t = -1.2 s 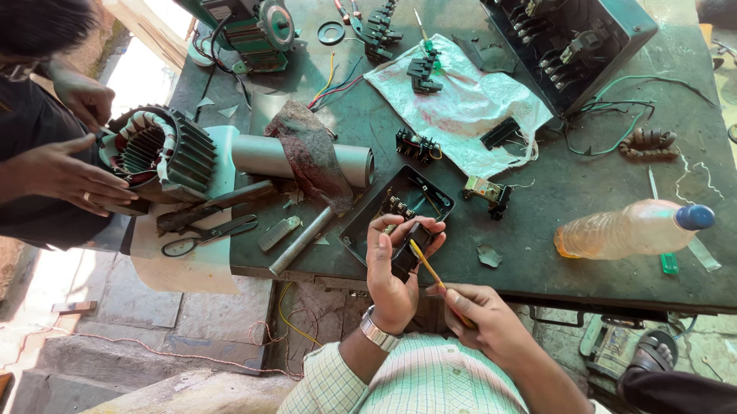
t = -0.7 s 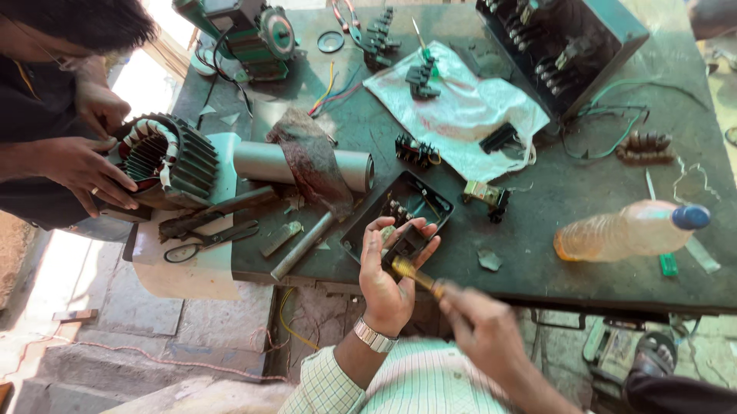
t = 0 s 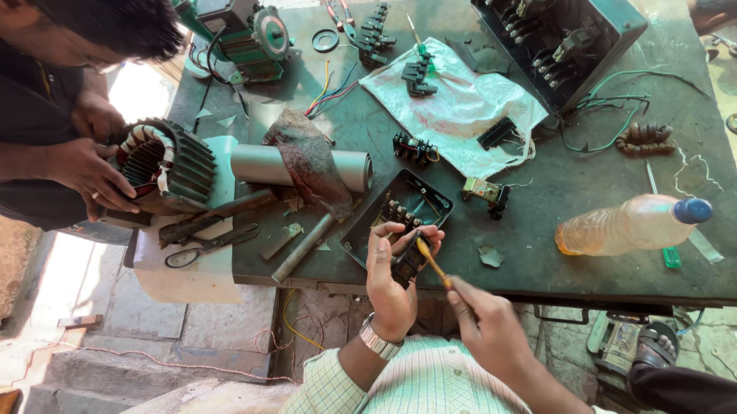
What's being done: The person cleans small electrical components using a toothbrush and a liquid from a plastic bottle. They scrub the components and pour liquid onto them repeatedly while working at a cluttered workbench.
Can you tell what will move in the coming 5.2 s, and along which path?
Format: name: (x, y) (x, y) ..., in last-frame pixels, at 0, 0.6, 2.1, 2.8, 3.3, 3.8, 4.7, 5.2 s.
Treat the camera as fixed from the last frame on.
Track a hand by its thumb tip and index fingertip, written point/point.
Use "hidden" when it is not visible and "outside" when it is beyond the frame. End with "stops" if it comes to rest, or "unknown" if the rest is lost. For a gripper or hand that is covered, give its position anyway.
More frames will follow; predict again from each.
yellow and pink toothbrush: (441, 274) (447, 263) (390, 282) (373, 276) (376, 263) (394, 254) (510, 237) (551, 218)
black slotted plastic cover: (409, 260) (397, 252) (381, 237) (366, 238) (364, 243) (359, 238) (471, 217) (478, 229)
left hand: (378, 239)/(399, 229) (365, 234)/(386, 226) (350, 218)/(371, 205) (333, 219)/(358, 209) (323, 216)/(354, 204) (319, 213)/(349, 202) (471, 214)/(474, 199) (525, 236)/(524, 212)
right hand: (455, 295)/(450, 280) (459, 281)/(457, 256) (410, 298)/(411, 277) (391, 286)/(397, 269) (394, 281)/(401, 264) (397, 289)/(401, 274) (502, 252)/(512, 253) (533, 238)/(540, 222)

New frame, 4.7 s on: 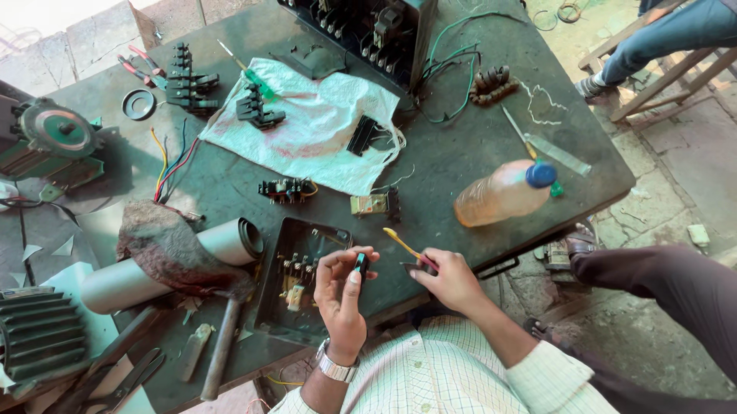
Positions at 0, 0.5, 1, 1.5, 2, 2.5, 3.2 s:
yellow and pink toothbrush: (412, 252) (439, 216) (436, 203) (422, 215) (418, 230) (417, 244) (417, 244)
black slotted plastic cover: (360, 267) (375, 269) (388, 271) (399, 272) stops
dirty reddish-brown rag: (175, 251) (175, 251) (175, 251) (175, 251) (175, 251) (156, 397) (304, 314)
left hand: (356, 271)/(352, 255) (420, 255)/(409, 233) (426, 261)/(411, 232) (299, 279)/(278, 272) (179, 298)/(183, 300) outside/(95, 409) (250, 376)/(240, 357)
right hand: (412, 268)/(422, 263) (433, 241)/(433, 221) (442, 239)/(439, 201) (404, 220)/(398, 184) (404, 240)/(399, 210) (345, 284)/(329, 272) (299, 320)/(262, 335)

